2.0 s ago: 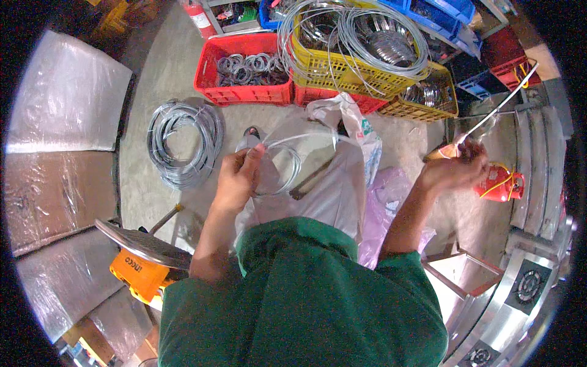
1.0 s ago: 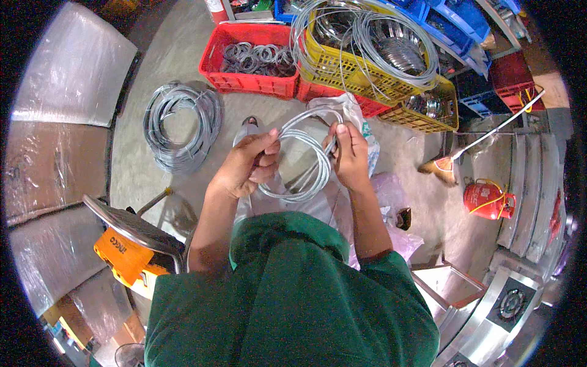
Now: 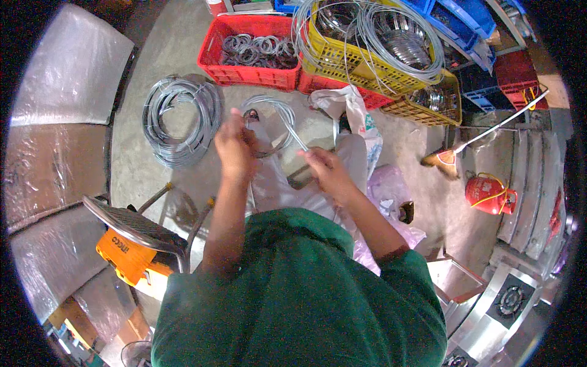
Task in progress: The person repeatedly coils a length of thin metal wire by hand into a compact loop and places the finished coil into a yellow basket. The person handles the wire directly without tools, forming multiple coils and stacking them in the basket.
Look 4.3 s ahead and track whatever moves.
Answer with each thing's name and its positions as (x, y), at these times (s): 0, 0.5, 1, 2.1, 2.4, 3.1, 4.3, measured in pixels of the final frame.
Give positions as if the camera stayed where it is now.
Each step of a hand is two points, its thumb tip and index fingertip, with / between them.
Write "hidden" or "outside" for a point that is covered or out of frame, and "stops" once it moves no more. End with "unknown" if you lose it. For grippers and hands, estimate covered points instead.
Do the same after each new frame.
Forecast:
thin silver wire coil: (269, 126) (282, 125) (292, 128) (281, 151) (293, 156) (296, 184) (303, 184)
left hand: (234, 109)/(241, 130) (238, 120)/(251, 139) (260, 145)/(276, 140) (277, 169)/(278, 167) (283, 180)/(283, 175) (290, 196)/(291, 189) (282, 178)/(286, 188)
right hand: (310, 154)/(309, 145) (314, 151)/(313, 153) (319, 140)/(310, 143) (315, 155)/(319, 145) (292, 187)/(287, 175) (300, 205)/(299, 199) (313, 214)/(320, 205)

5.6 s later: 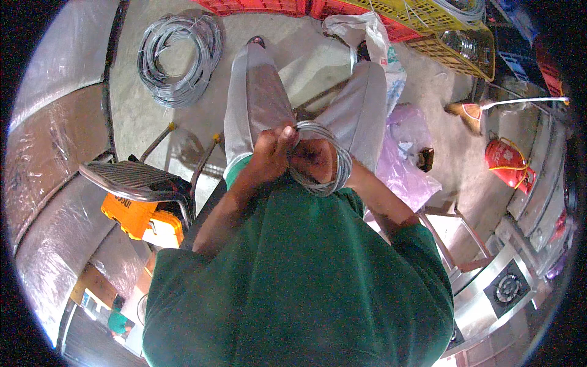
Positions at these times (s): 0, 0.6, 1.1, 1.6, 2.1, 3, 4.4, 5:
thin silver wire coil: (319, 158) (321, 166) (319, 169) (316, 149) (308, 133) outside hidden hidden
left hand: (289, 126)/(291, 143) (298, 135)/(296, 150) (302, 151)/(303, 138) (294, 132)/(293, 144) (268, 113)/(281, 125) (221, 94)/(239, 92) (250, 93)/(246, 94) (249, 92)/(248, 89)
right hand: (293, 160)/(288, 154) (300, 170)/(300, 166) (294, 178)/(294, 174) (298, 170)/(288, 163) (302, 165)/(293, 149) outside/(278, 1) outside unknown

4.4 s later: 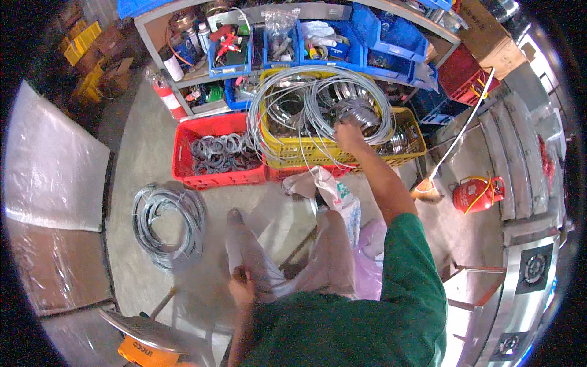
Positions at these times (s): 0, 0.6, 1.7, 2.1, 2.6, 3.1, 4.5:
long thin silver wire: hidden (411, 65) (444, 76) (343, 181) (314, 163) (282, 81) (327, 15)
left hand: (248, 270)/(244, 270) (247, 269)/(245, 267) (284, 250)/(281, 243) (295, 260)/(290, 256) (270, 164)/(270, 165) (258, 106)/(255, 105) outside
right hand: (338, 132)/(337, 126) (440, 48)/(442, 50) (508, 51)/(504, 46) (362, 183)/(358, 178) (327, 183)/(328, 174) (336, 170)/(335, 164) (367, 133)/(377, 120)

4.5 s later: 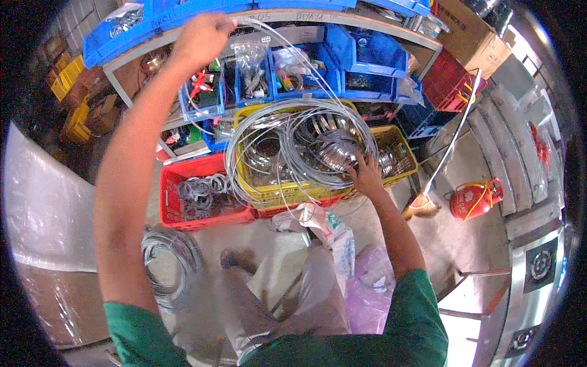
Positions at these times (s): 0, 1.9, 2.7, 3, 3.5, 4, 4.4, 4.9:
long thin silver wire: (289, 48) hidden (325, 23) outside outside outside (257, 98) (138, 86)
right hand: (350, 168)/(360, 152) (335, 151)/(341, 143) (348, 116)/(350, 123) (350, 118)/(357, 113) (318, 95)/(319, 88) outside/(400, 10) (356, 104)/(361, 109) outside

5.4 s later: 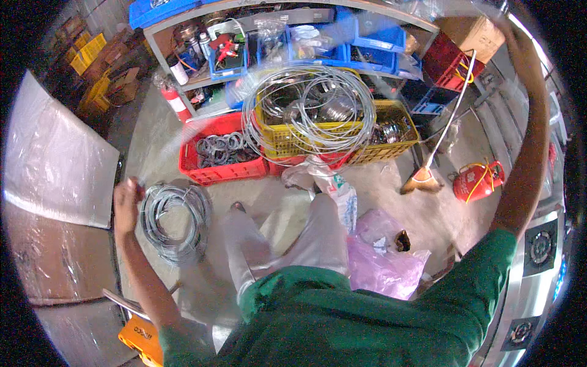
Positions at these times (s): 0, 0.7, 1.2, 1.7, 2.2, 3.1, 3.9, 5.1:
long thin silver wire: (284, 57) (232, 217) (267, 234) (262, 223) (263, 226) (271, 217) (284, 230) (256, 205)
left hand: (130, 178)/(138, 188) (300, 235)/(285, 226) (209, 201)/(226, 189) (226, 195)/(235, 185) (245, 203)/(243, 187) (249, 214)/(254, 198) (269, 236)/(272, 230) (276, 224)/(274, 222)

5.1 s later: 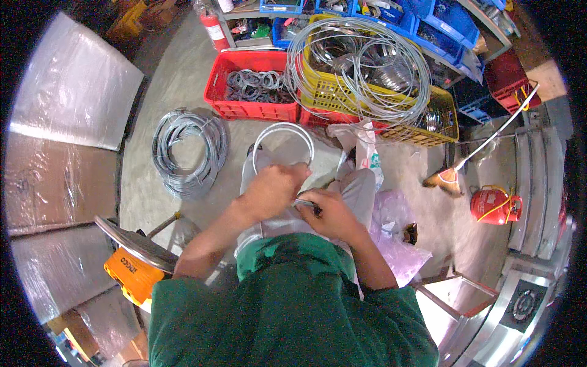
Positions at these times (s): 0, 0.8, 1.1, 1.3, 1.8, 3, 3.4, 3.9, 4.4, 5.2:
long thin silver wire: (283, 154) (280, 203) (281, 171) (285, 174) (259, 177) (83, 181) (258, 169) (268, 173) (256, 170) (170, 148)
left hand: (301, 182)/(299, 179) (227, 188)/(226, 224) (287, 199)/(281, 207) (304, 206)/(292, 201) (281, 201)/(271, 199) (49, 200)/(67, 235) (206, 170)/(217, 203) (227, 166)/(237, 195) (252, 173)/(261, 199) (122, 138)/(134, 163)
right hand: (302, 205)/(302, 199) (314, 165)/(307, 155) (278, 221)/(274, 215) (284, 228)/(282, 221) (292, 197)/(299, 189) (301, 165)/(305, 167) (338, 126)/(325, 130) (299, 148)/(288, 150) (271, 175)/(258, 181) (384, 190)/(387, 187)

